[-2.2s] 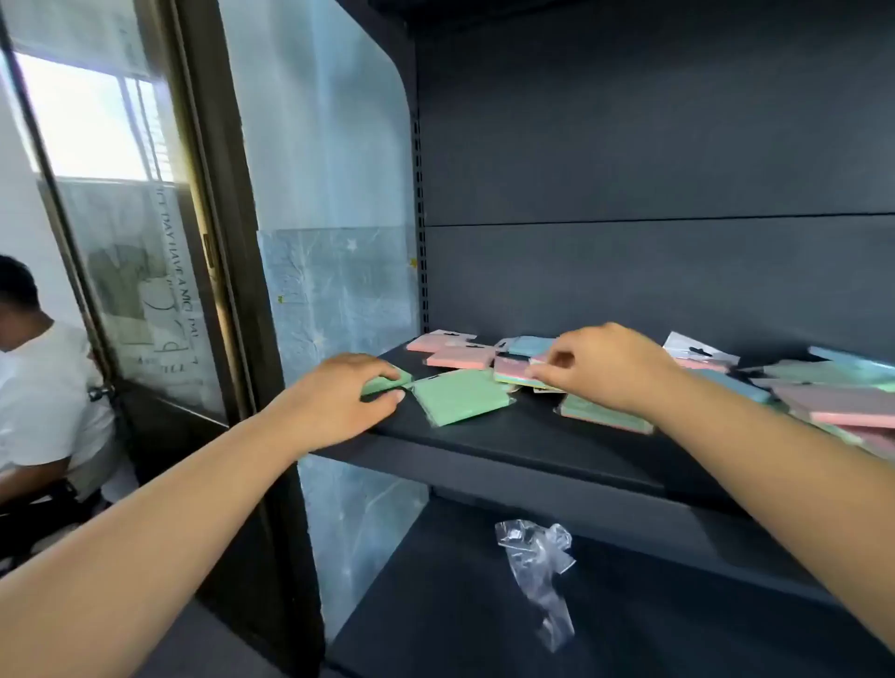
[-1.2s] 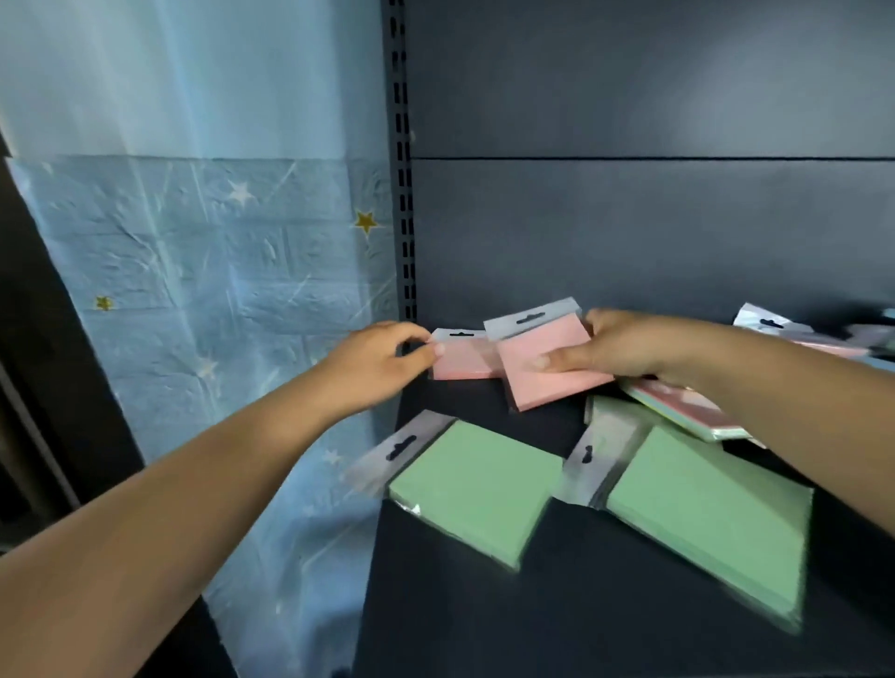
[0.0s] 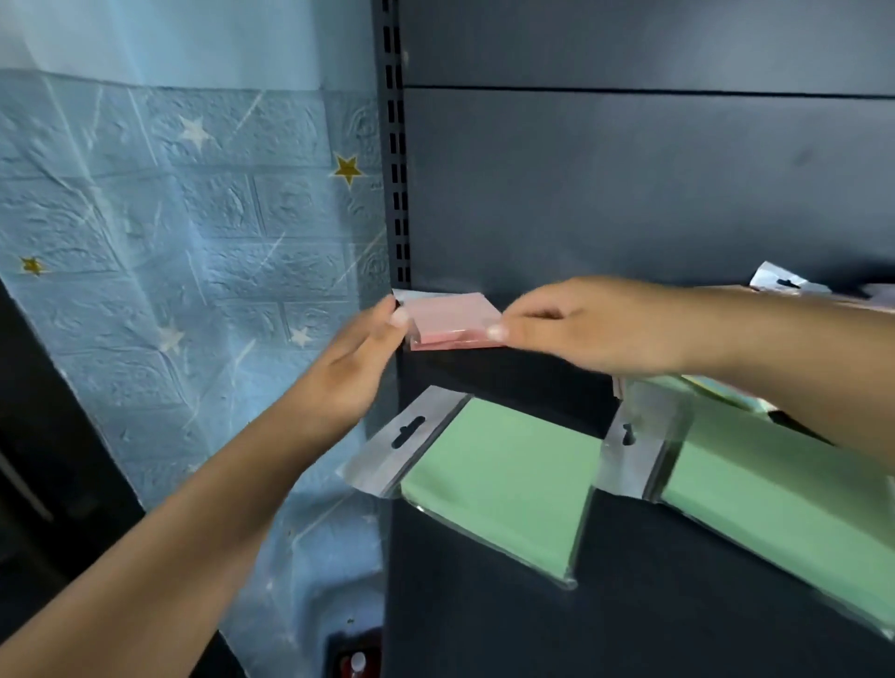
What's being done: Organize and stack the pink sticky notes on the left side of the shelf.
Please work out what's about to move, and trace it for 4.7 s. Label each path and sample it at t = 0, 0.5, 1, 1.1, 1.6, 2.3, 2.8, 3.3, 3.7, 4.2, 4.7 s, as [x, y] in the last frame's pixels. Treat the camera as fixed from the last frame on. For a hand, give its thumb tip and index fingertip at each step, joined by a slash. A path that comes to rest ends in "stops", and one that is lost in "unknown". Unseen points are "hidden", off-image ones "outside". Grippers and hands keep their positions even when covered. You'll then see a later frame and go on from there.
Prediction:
small green sticky note pack: [501, 482] [539, 458] [736, 449] [767, 446] [837, 422] [891, 418] stops
large green sticky note pack: [783, 503] [874, 586] outside outside outside stops
pink sticky note pack: hidden [735, 301] [735, 301] [735, 301] [735, 301] [732, 304] [706, 304] [691, 304] [697, 276] [605, 236] [381, 334]
pink sticky note pack: [828, 300] [828, 300] [828, 300] [828, 300] [828, 300] [806, 292] [841, 262] [876, 250] outside outside [788, 257]
left hand: [406, 299]/[412, 273] [552, 493]/[578, 411] [743, 475]/[738, 417] [785, 475]/[772, 417] [879, 468]/[825, 398] [758, 280]/[699, 295] [751, 304]/[643, 289] [740, 296]/[651, 302] [749, 272]/[710, 250] [682, 233]/[675, 182] [434, 352]/[419, 290]
right hand: [479, 320]/[501, 342] [561, 479]/[514, 403] [853, 495]/[690, 393] [865, 483]/[736, 393] outside [803, 280]/[819, 283] [839, 257]/[846, 257] [875, 242]/[874, 245] outside [893, 203]/outside [776, 251]/[809, 233]

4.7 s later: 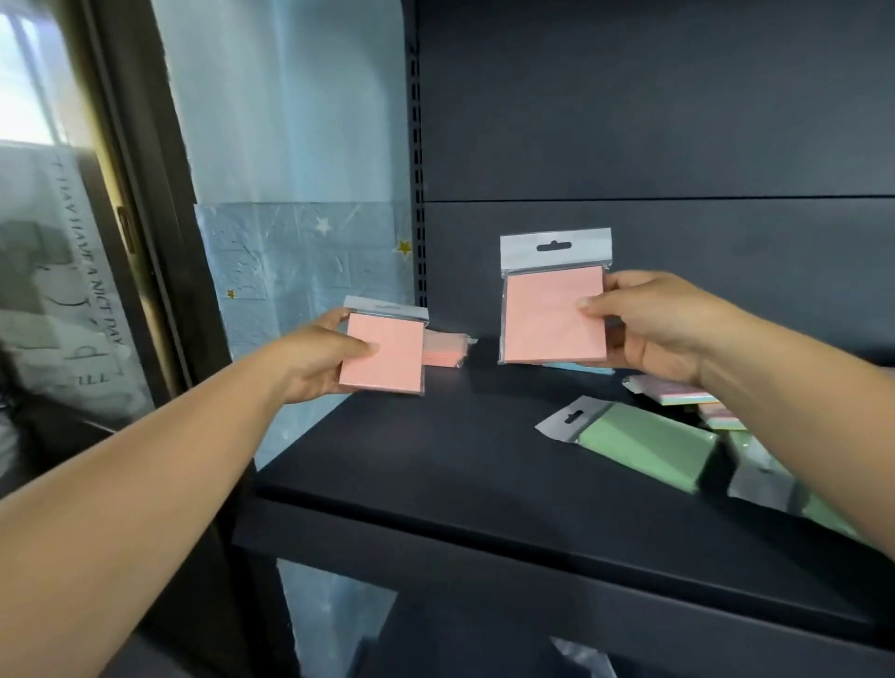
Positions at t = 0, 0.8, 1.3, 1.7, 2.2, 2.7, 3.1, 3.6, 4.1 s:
large green sticky note pack: [818, 510] [818, 510] [818, 510] [818, 510] [818, 510] outside outside stops
pink sticky note pack: [383, 350] [455, 356] [439, 343] stops
pink sticky note pack: [555, 310] [466, 345] [439, 357] [425, 359] stops
left hand: [376, 351]/[379, 317] [428, 348]/[429, 332] [390, 373]/[393, 359] [370, 360]/[365, 332] [624, 450]/[598, 448] [825, 487]/[741, 434] [884, 512]/[817, 461] outside/[843, 467] outside/[869, 446]
right hand: [576, 309]/[570, 297] [482, 347]/[473, 338] [448, 353]/[451, 351] [461, 340]/[492, 359] [775, 394]/[806, 428] outside outside outside outside

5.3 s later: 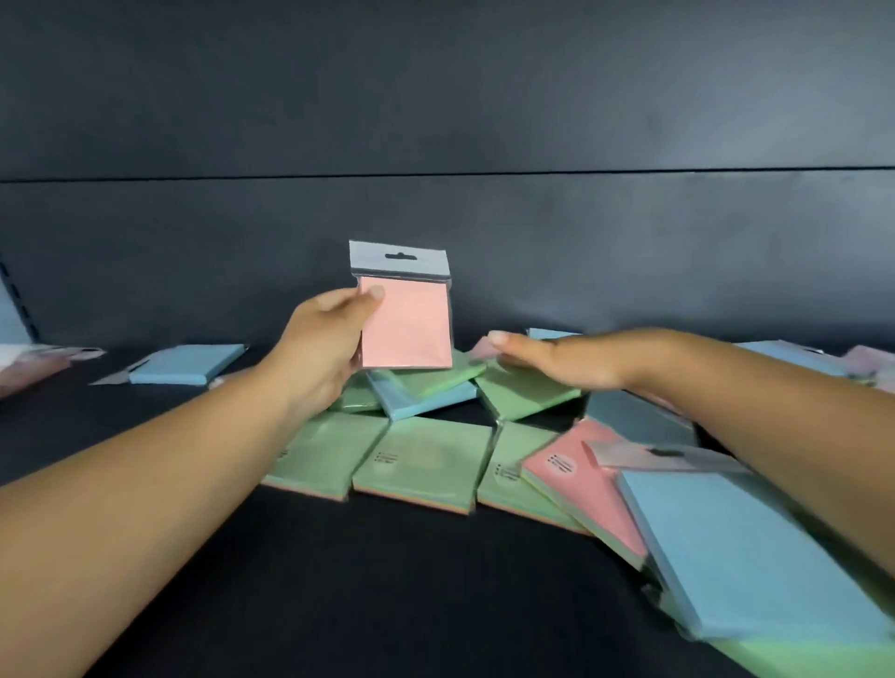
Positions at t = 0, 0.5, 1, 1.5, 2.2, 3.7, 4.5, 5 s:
pink sticky note pack: [406, 317] [410, 330] [412, 334] [411, 332] [369, 303] [867, 519] [695, 435] [768, 419]
pink-topped multicolor note pad: [485, 348] [485, 348] [499, 364] [517, 279] [469, 384] hidden hidden hidden
pink sticky note pack: [705, 390] [705, 390] [705, 390] [705, 390] [705, 390] [705, 390] [700, 371] [732, 319]
left hand: [379, 288]/[388, 288] [384, 301]/[399, 307] [386, 301]/[401, 308] [384, 297]/[399, 307] [333, 264]/[350, 278] [756, 435]/[746, 423] [635, 401]/[626, 391] [694, 379]/[675, 354]
right hand: [482, 330]/[468, 361] [466, 330]/[478, 340] [510, 350]/[534, 359] [537, 255]/[538, 253] [488, 368]/[485, 360] [874, 484]/[865, 476] [714, 410]/[741, 364] [801, 324]/[793, 268]

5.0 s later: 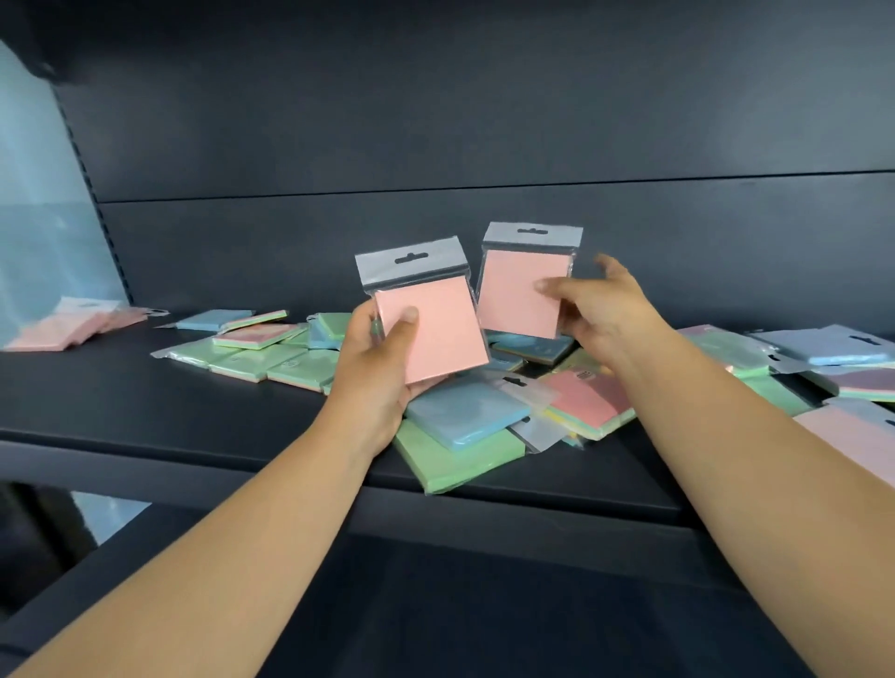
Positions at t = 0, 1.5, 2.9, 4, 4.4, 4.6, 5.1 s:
pink sticky note pack: [429, 323] outside outside hidden hidden hidden hidden
pink sticky note pack: [524, 288] outside outside hidden hidden hidden hidden
pink sticky note pack: [853, 436] [853, 436] [853, 436] [853, 436] [853, 436] [853, 436] [804, 429]
left hand: [409, 305]/[405, 292] outside outside [295, 518]/[340, 493] [510, 491]/[534, 419] [538, 454]/[550, 401] [656, 419]/[635, 386]
right hand: [533, 286]/[570, 253] outside [10, 336]/[35, 362] [403, 569]/[484, 520] [670, 491]/[715, 488] [733, 420]/[776, 411] [753, 443]/[835, 372]

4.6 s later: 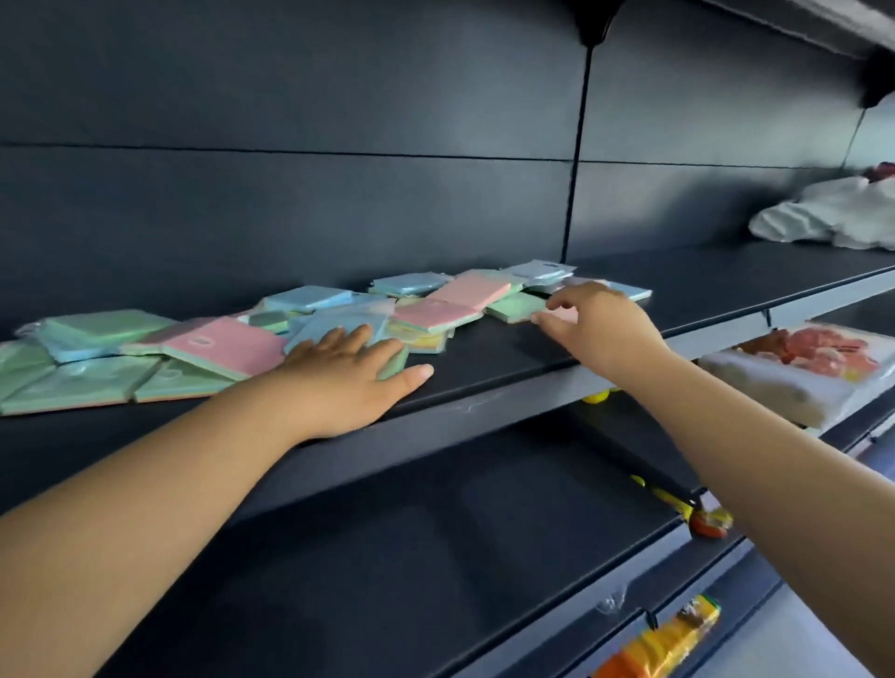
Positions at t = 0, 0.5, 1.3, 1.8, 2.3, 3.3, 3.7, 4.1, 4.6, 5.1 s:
pink sticky note pack: [470, 291] [470, 291] [475, 273] [428, 259] outside hidden hidden outside outside outside
pink sticky note pack: [559, 316] [565, 306] [602, 277] [553, 254] [134, 361] outside outside outside outside outside
left hand: [427, 366]/[408, 333] [490, 320]/[460, 308] [488, 267]/[451, 255] [414, 258]/[410, 249] outside unknown
right hand: [531, 307]/[544, 299] [535, 325]/[555, 275] [592, 290]/[606, 210] [552, 261]/[551, 233] [170, 378]/[138, 287] unknown

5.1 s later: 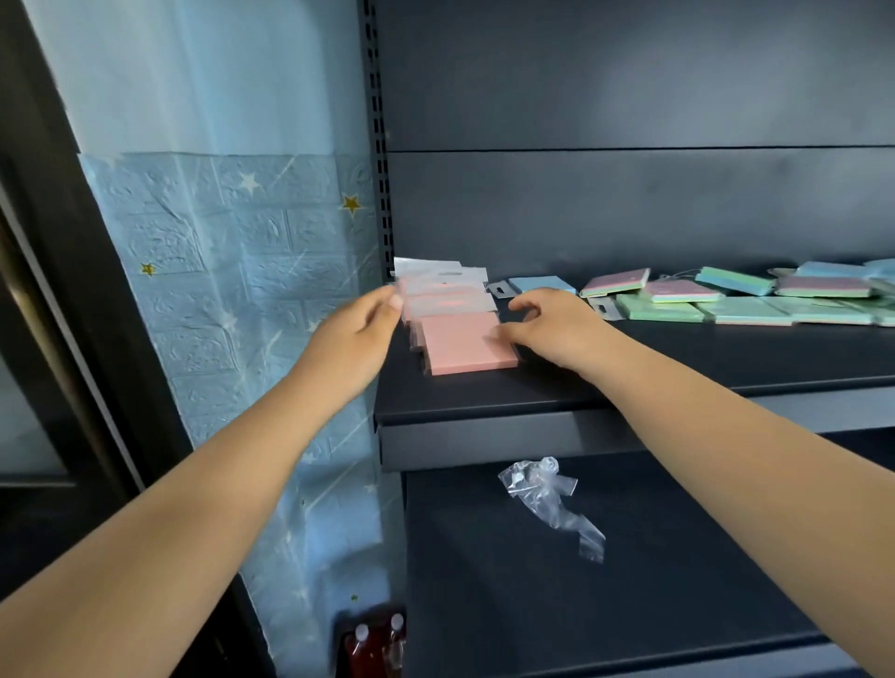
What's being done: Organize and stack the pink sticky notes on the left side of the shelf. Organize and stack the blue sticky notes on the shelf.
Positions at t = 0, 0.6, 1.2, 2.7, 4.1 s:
pink sticky note pack: [467, 341] [424, 330] [424, 330] hidden hidden
left hand: [399, 289]/[401, 278] [683, 307]/[636, 317] outside outside outside
right hand: [489, 318]/[504, 300] [775, 311]/[787, 294] outside outside outside

